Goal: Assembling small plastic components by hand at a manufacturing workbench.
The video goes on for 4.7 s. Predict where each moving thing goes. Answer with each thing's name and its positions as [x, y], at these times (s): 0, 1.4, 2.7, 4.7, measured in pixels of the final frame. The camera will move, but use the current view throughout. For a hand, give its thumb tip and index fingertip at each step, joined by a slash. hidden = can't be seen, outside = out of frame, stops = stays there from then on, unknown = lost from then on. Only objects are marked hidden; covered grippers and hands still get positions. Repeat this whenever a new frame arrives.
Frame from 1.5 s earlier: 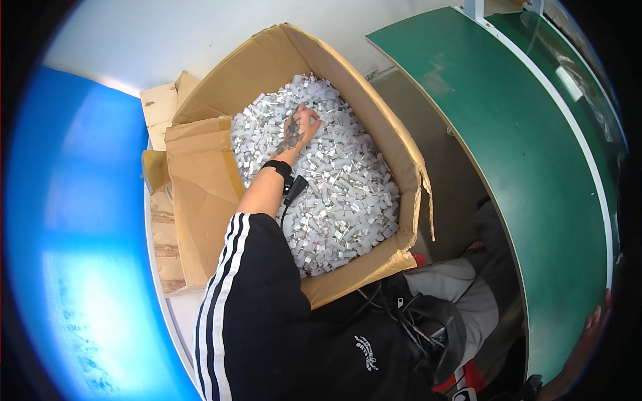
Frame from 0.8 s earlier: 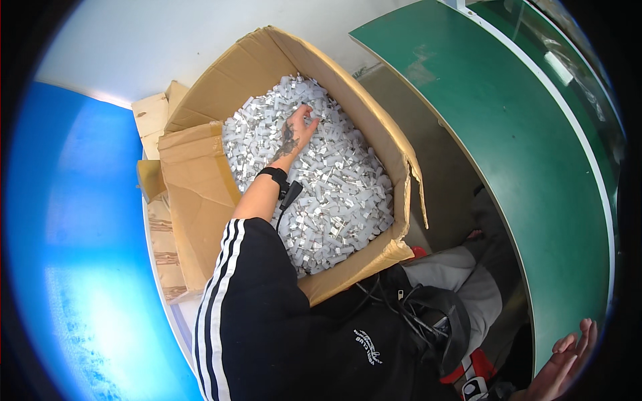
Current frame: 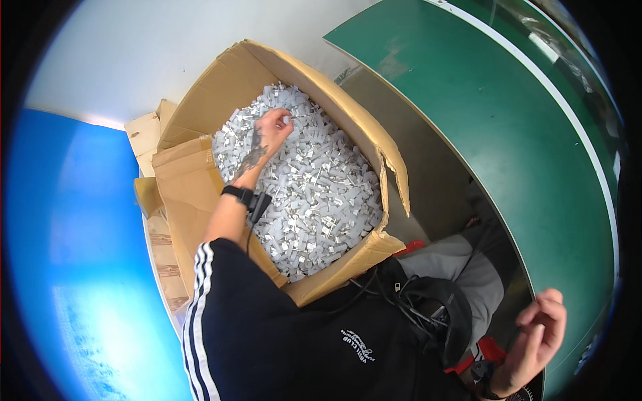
white plastic plug part with wires: [286, 119] [498, 289] [527, 332] hidden
left hand: [289, 123]/[287, 114] [484, 288]/[515, 268] [497, 323]/[523, 304] [298, 131]/[290, 120]
right hand: [536, 328]/[540, 295] [504, 300]/[521, 286] [508, 316]/[520, 309] [604, 306]/[612, 272]

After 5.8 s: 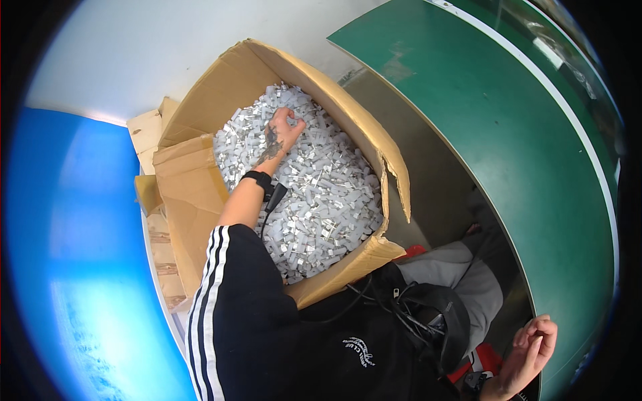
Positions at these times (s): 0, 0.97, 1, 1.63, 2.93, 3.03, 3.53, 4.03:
white plastic plug part with wires: [293, 121] [537, 321] [538, 322] [533, 341] hidden hidden hidden hidden
white plastic plug part with wires: hidden hidden hidden hidden hidden hidden [295, 127] [362, 153]
left hand: [301, 121]/[292, 117] [523, 308]/[544, 290] [521, 310]/[543, 294] [521, 346]/[545, 323] [287, 113]/[283, 107] [306, 124]/[300, 117] [304, 130]/[292, 124] [345, 143]/[362, 120]
right hand: [539, 337]/[538, 323] [528, 330]/[541, 330] [530, 330]/[542, 333] [523, 335]/[532, 335] unknown

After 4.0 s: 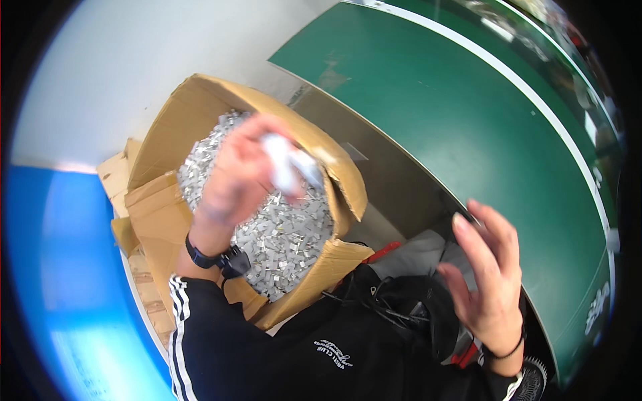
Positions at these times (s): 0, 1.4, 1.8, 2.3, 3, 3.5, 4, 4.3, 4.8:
white plastic plug part with wires: [288, 164] [517, 307] [518, 315] [516, 314] [518, 329] [498, 331] [494, 333] [525, 280] hidden
left hand: [266, 160]/[286, 134] [497, 320]/[527, 294] [494, 296]/[510, 290] [502, 316]/[532, 302] [487, 332]/[509, 317] [484, 329]/[514, 318] [482, 329]/[511, 324] [429, 337]/[502, 278] [223, 156]/[222, 154]
right hand: [449, 262]/[453, 222] [512, 310]/[514, 296] [499, 300]/[505, 290] [506, 315]/[510, 308] [503, 330]/[499, 320] [491, 324]/[497, 318] [494, 327]/[491, 316] [535, 280]/[533, 267] [609, 165]/[605, 165]

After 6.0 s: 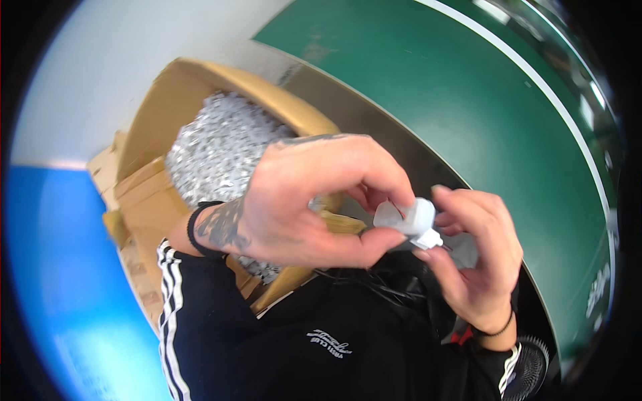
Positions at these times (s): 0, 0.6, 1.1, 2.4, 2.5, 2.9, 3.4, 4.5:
white plastic plug part with wires: [409, 220] [488, 269] [488, 280] hidden hidden hidden hidden hidden
white plastic plug part with wires: hidden hidden hidden hidden hidden hidden [326, 167] [498, 264]
left hand: [375, 224]/[387, 191] [458, 267]/[476, 248] [466, 284]/[490, 259] [216, 119]/[214, 120] [228, 133]/[222, 130] [240, 137]/[234, 133] [297, 150]/[313, 142] [476, 274]/[504, 241]
right hand: [430, 244]/[449, 202] [475, 265]/[483, 259] [470, 276]/[482, 267] unknown

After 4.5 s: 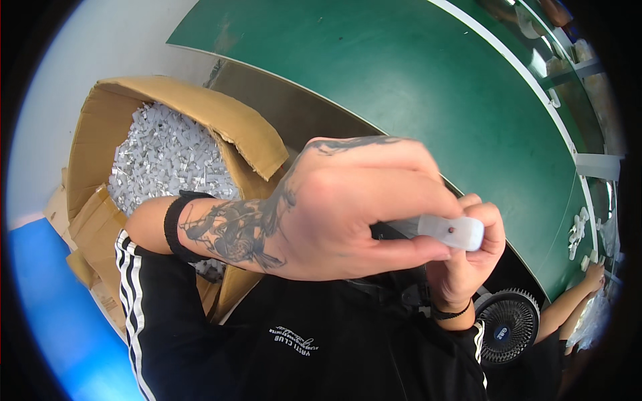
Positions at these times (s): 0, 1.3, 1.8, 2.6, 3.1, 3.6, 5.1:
white plastic plug part with wires: hidden hidden hidden [255, 180] [459, 207] [465, 227] hidden
left hand: [424, 247]/[451, 207] [429, 245]/[444, 216] [149, 143]/[145, 138] [237, 175]/[254, 126] [421, 218]/[441, 196] [430, 231]/[447, 202] [88, 100]/[98, 96]
right hand: [446, 244]/[454, 227] [464, 234]/[471, 218] unknown

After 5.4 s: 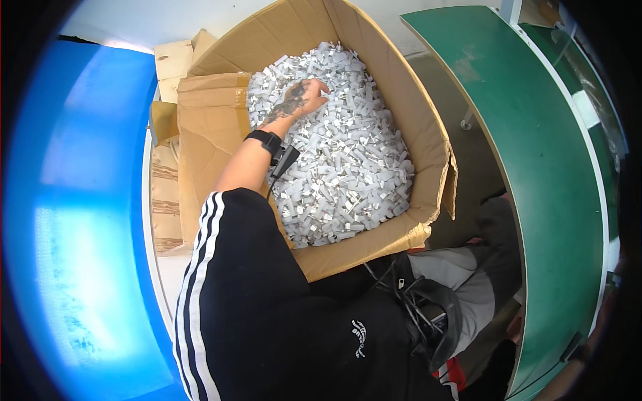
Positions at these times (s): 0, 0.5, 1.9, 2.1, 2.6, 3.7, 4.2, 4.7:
white plastic plug part with wires: hidden hidden [523, 363] [535, 353] [531, 361] hidden hidden hidden
left hand: [322, 100]/[323, 92] [334, 103]/[333, 96] [528, 349]/[551, 340] [530, 350]/[554, 340] [525, 357]/[545, 349] [274, 60]/[320, 48] [338, 105]/[337, 93] [342, 70]/[347, 73]

